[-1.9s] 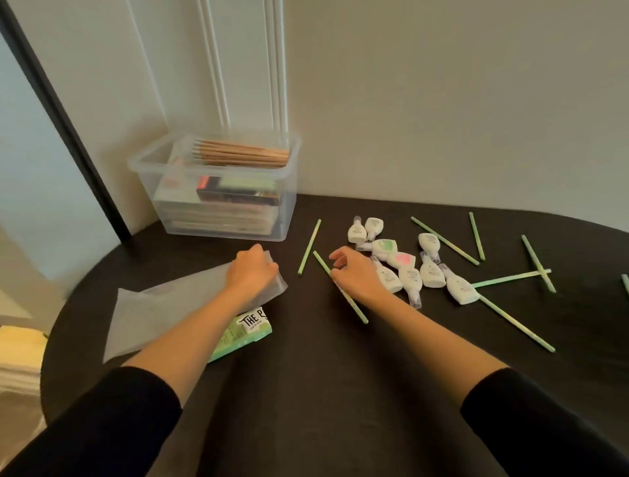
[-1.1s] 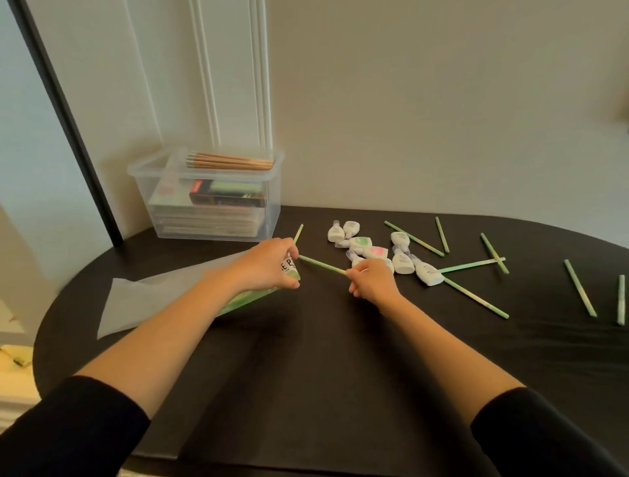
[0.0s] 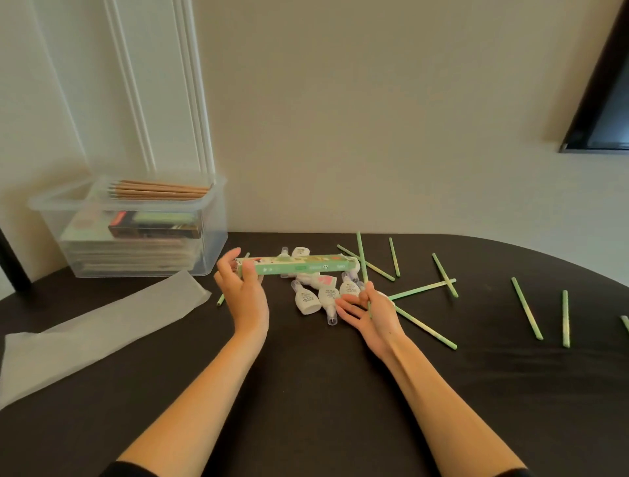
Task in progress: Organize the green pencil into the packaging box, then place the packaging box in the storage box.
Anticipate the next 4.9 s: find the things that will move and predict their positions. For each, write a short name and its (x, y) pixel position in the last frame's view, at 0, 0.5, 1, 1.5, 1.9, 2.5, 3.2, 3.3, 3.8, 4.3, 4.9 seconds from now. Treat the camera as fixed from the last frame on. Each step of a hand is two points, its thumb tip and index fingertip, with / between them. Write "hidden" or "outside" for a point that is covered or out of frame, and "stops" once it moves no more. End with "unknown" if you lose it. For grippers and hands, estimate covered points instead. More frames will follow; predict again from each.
green panda pencil packaging box: (293, 265) (307, 295) (272, 318) (267, 324) (263, 327) (237, 319) (249, 308) (254, 308) (261, 316) (284, 312) (267, 316)
green pencil: (363, 265) (359, 261) (348, 279) (359, 277) (359, 281) (336, 282) (349, 312) (345, 311) hidden hidden hidden
green pencil: (425, 327) (425, 327) (425, 327) (425, 327) (425, 327) (425, 327) (425, 327) (425, 327) (425, 327) (418, 326) (381, 303)
left hand: (247, 259)/(243, 246) (276, 275)/(276, 263) (325, 323)/(315, 288) (328, 330)/(325, 295) (327, 329)/(330, 294) (301, 297)/(286, 280) (311, 319)/(310, 290) (314, 324)/(314, 294) (325, 318)/(320, 287) (341, 318)/(338, 287) (328, 315)/(326, 283)
right hand: (366, 281)/(357, 293) (338, 290)/(347, 293) (351, 285)/(355, 304) (349, 285)/(347, 300) (351, 287)/(347, 302) (367, 288)/(363, 298) (367, 304)/(363, 315) (362, 303)/(357, 305) (344, 298)/(328, 297) (403, 322)/(419, 321) (408, 305)/(410, 313)

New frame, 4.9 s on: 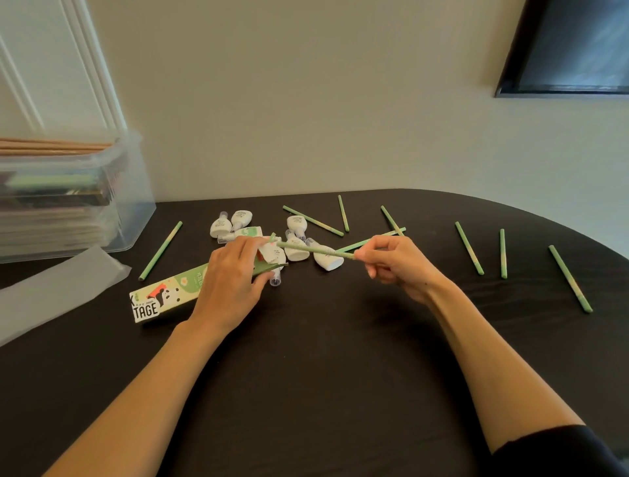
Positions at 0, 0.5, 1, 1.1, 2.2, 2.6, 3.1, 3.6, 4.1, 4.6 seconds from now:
green panda pencil packaging box: (201, 285) (217, 283) (215, 294) (214, 294) (246, 274) (240, 273) (227, 274) (251, 270) (248, 272) (246, 273)
green pencil: (322, 251) (318, 267) (303, 263) (299, 267) hidden hidden hidden hidden hidden hidden
green pencil: (392, 221) (392, 221) (392, 221) (392, 221) (395, 225) (382, 209) (348, 229) (333, 247) hidden hidden
green pencil: (369, 241) (369, 241) (369, 241) (369, 241) (369, 241) (369, 241) (369, 241) (369, 241) (369, 241) (394, 254)
left hand: (270, 274)/(265, 240) (284, 288)/(283, 253) (288, 283)/(282, 249) (287, 282)/(281, 249) (307, 259)/(301, 233) (303, 253)/(295, 227) (290, 252)/(280, 224) (314, 270)/(311, 239) (311, 263)/(306, 235) (310, 262)/(304, 233)
right hand: (354, 253)/(356, 261) (341, 255)/(329, 264) (322, 249)/(330, 243) (317, 252)/(315, 247) (394, 233)/(407, 245) (422, 224)/(410, 225) (401, 227)/(391, 223) (354, 238)/(343, 233) (367, 238)/(348, 226) (375, 254)/(378, 256)

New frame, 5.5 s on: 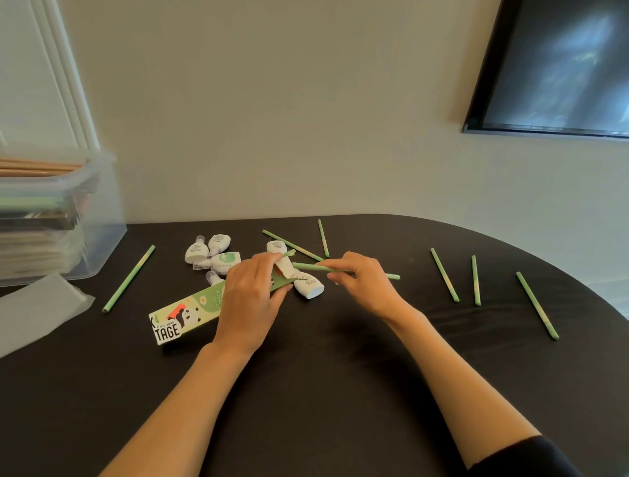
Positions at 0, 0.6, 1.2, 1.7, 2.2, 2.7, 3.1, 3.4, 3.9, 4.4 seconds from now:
green panda pencil packaging box: (218, 302) (206, 314) (196, 319) (201, 317) (309, 309) (306, 311) (264, 318) (201, 326) (162, 320) (166, 320)
green pencil: (344, 271) (259, 272) hidden hidden hidden hidden hidden hidden hidden hidden
green pencil: (444, 274) (444, 274) (444, 274) (444, 274) (444, 274) (443, 275) (377, 273) (321, 250) (291, 298) (302, 292)
green pencil: (476, 280) (476, 280) (476, 280) (476, 280) (476, 280) (448, 274) (384, 267) (325, 248) (289, 292) (291, 284)
left hand: (287, 296)/(279, 262) (280, 312)/(271, 276) (271, 307)/(264, 273) (274, 305)/(266, 275) (371, 313)/(369, 279) (364, 312)/(363, 281) (329, 320)/(326, 288) (274, 315)/(267, 279) (240, 311)/(233, 278) (243, 317)/(238, 279)
right hand: (328, 268)/(311, 257) (289, 270)/(309, 230) (285, 294)/(276, 240) (308, 310)/(292, 270) (451, 273)/(475, 265) (449, 283)/(459, 284) (409, 284)/(411, 291) (362, 269)/(345, 277) (325, 296)/(305, 296) (340, 287)/(323, 294)

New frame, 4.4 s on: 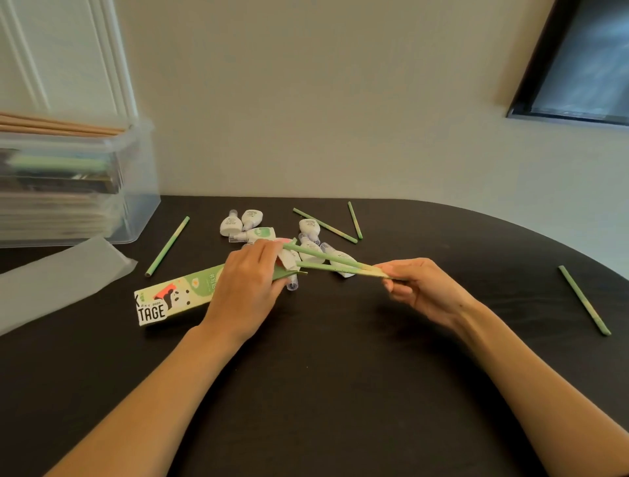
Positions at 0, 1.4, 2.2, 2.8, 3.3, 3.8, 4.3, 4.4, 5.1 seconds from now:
green panda pencil packaging box: (209, 287) (271, 299) (352, 295) (361, 277) (281, 254) (229, 255) (229, 253) (225, 252) (178, 278)
green pencil: (584, 300) (584, 300) (584, 300) (585, 294) (439, 246) (378, 218) (375, 219) (374, 218) (309, 242)
green pencil: (355, 220) (355, 220) (355, 220) (355, 220) (355, 220) (356, 217) (354, 211) (348, 205) (301, 249)
left hand: (282, 290)/(280, 252) (343, 296)/(340, 262) (415, 297)/(416, 261) (419, 286)/(423, 250) (347, 236)/(340, 208) (290, 241)/(284, 214) (286, 253)/(286, 220) (283, 258)/(283, 223) (254, 267)/(248, 233)
right hand: (382, 267)/(365, 273) (363, 261)/(346, 259) (472, 247)/(415, 258) (564, 299)/(589, 286) (451, 261)/(439, 258) (354, 220)/(364, 230) (363, 225)/(365, 230) (368, 225)/(366, 231) (342, 254)/(326, 247)

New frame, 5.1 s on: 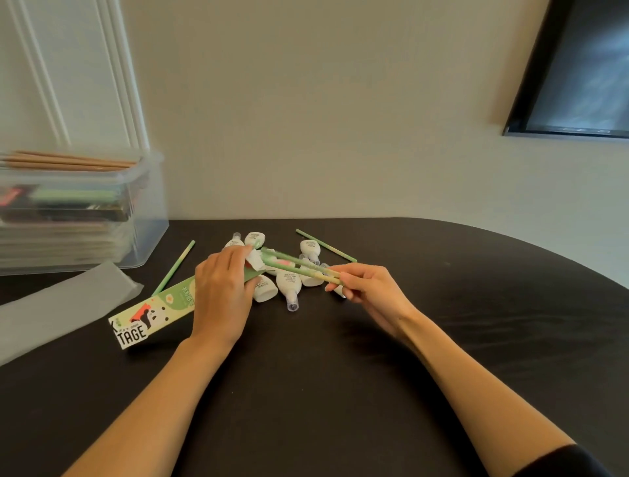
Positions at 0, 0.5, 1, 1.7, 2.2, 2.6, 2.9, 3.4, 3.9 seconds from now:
green panda pencil packaging box: (181, 301) (184, 301) (183, 302) (230, 300) (219, 307) (218, 309) (198, 308) (184, 301) (96, 324)
green pencil: (307, 264) (317, 271) (327, 278) (334, 267) (306, 268) hidden hidden hidden hidden
green pencil: (300, 270) (310, 276) (314, 278) (328, 271) (304, 270) hidden hidden hidden hidden
green pencil: (326, 245) (326, 245) (326, 245) (326, 245) (326, 245) (326, 245) (326, 245) (331, 246) (253, 231)
left hand: (254, 289)/(247, 256) (258, 288)/(253, 257) (260, 288)/(254, 255) (298, 303)/(296, 269) (292, 292)/(286, 259) (290, 286)/(284, 256) (270, 280)/(262, 253) (258, 267)/(246, 241) (185, 281)/(173, 251)
right hand: (340, 275)/(323, 268) (350, 282)/(333, 277) (355, 285)/(337, 286) (353, 255)/(350, 255) (348, 256)/(332, 249) (328, 254)/(300, 257) (368, 251)/(360, 243) (348, 256)/(355, 266) (279, 248)/(278, 258)

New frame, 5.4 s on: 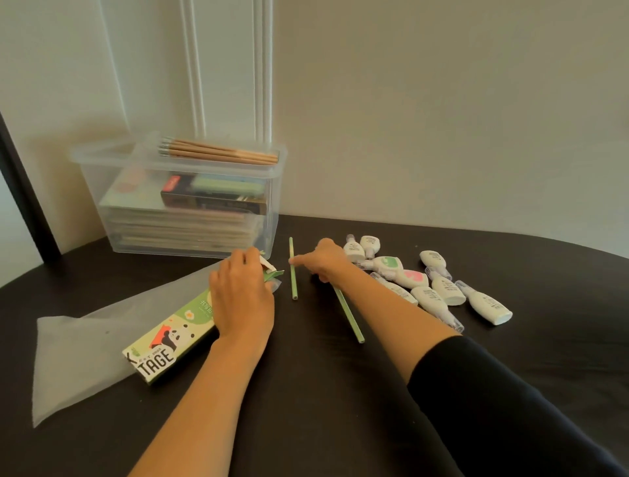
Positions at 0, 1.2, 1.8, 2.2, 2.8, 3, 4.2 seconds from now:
green panda pencil packaging box: (197, 321) (299, 303) (366, 220) (386, 259) (379, 256) (385, 260) (382, 245)
green pencil: (346, 308) (420, 273) (413, 267) (516, 159) (490, 103) (467, 116) hidden
green pencil: (293, 269) (437, 181) (402, 255) (501, 158) (471, 106) (449, 119) (406, 166)
left hand: (274, 274)/(256, 248) (371, 248)/(349, 217) (399, 224)/(363, 192) (422, 226)/(397, 191) (412, 215)/(391, 180) (421, 223)/(401, 183) (392, 194)/(389, 189)
right hand: (289, 261)/(309, 257) (418, 197)/(419, 212) (386, 266)/(394, 273) (468, 164)/(465, 168) (441, 129)/(434, 130) (426, 144)/(422, 148) (417, 153)/(408, 134)

